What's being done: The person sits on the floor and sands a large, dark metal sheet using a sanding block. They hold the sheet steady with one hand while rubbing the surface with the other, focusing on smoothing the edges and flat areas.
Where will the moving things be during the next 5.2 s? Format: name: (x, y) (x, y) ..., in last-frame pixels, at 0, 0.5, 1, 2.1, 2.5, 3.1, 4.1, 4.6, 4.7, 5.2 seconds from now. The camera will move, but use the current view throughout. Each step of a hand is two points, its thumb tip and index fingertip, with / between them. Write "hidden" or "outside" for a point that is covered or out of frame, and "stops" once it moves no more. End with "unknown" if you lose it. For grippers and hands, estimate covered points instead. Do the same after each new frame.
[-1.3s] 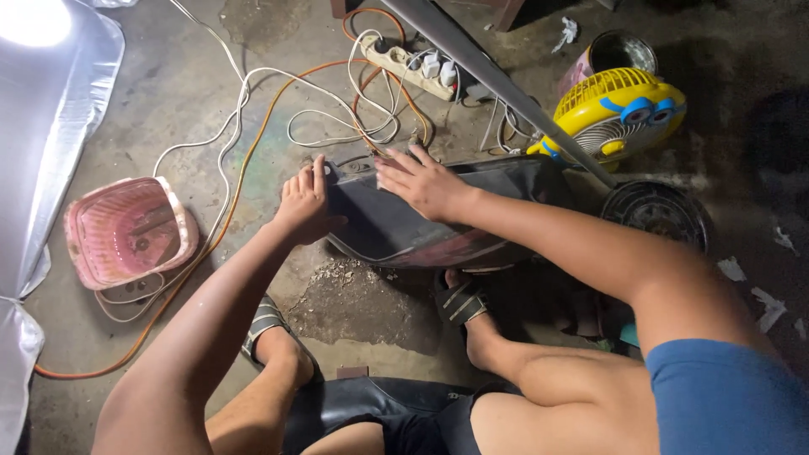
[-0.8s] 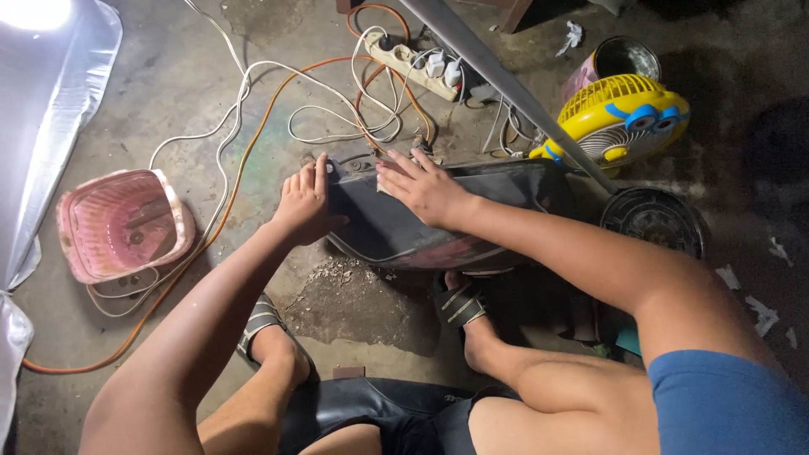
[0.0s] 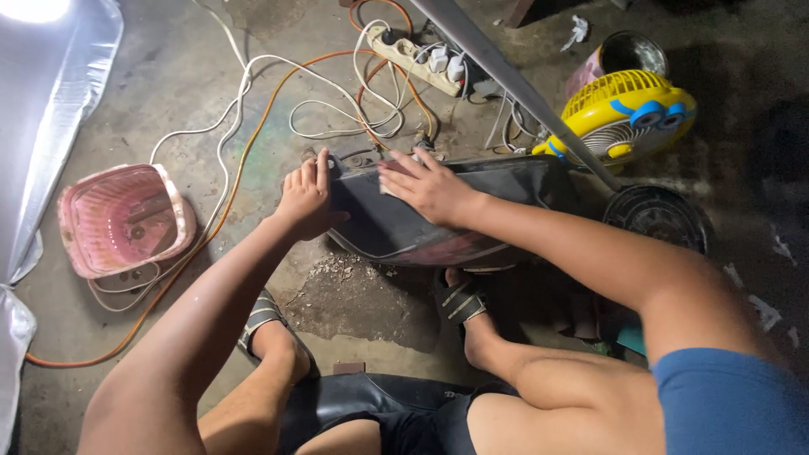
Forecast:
left hand: (345, 219)/(321, 150) (345, 219)/(321, 150) (345, 219)/(323, 146) (346, 220)/(322, 148) (347, 219)/(323, 148) (346, 220)/(321, 148) (355, 206)/(320, 149) (347, 190)/(321, 149) stops
right hand: (405, 195)/(380, 178) (402, 191)/(374, 173) (408, 191)/(380, 172) (407, 195)/(381, 176) (415, 198)/(388, 178) (405, 196)/(378, 175) (420, 204)/(393, 183) (417, 204)/(397, 180) (408, 201)/(385, 177) (406, 197)/(381, 176)

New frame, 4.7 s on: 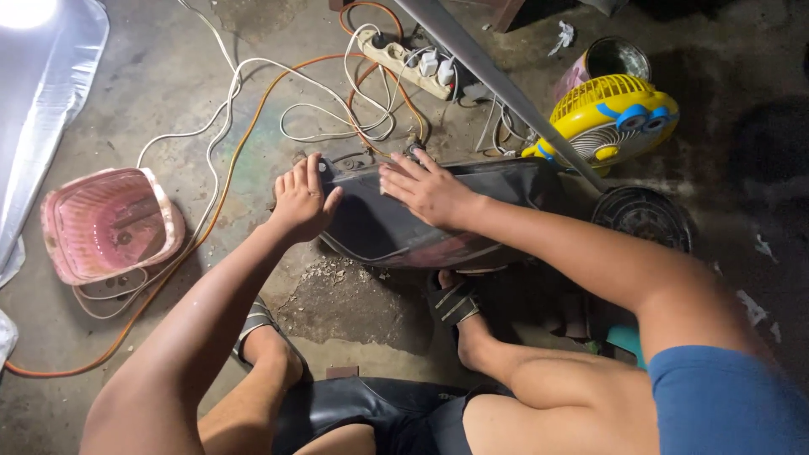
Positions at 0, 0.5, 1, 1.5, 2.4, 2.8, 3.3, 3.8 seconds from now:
right hand: (403, 202)/(380, 179) (401, 199)/(376, 178) (416, 204)/(387, 182) (424, 209)/(395, 187) (416, 204)/(388, 185) (407, 200)/(378, 179) (416, 209)/(388, 190) (415, 208)/(387, 189)

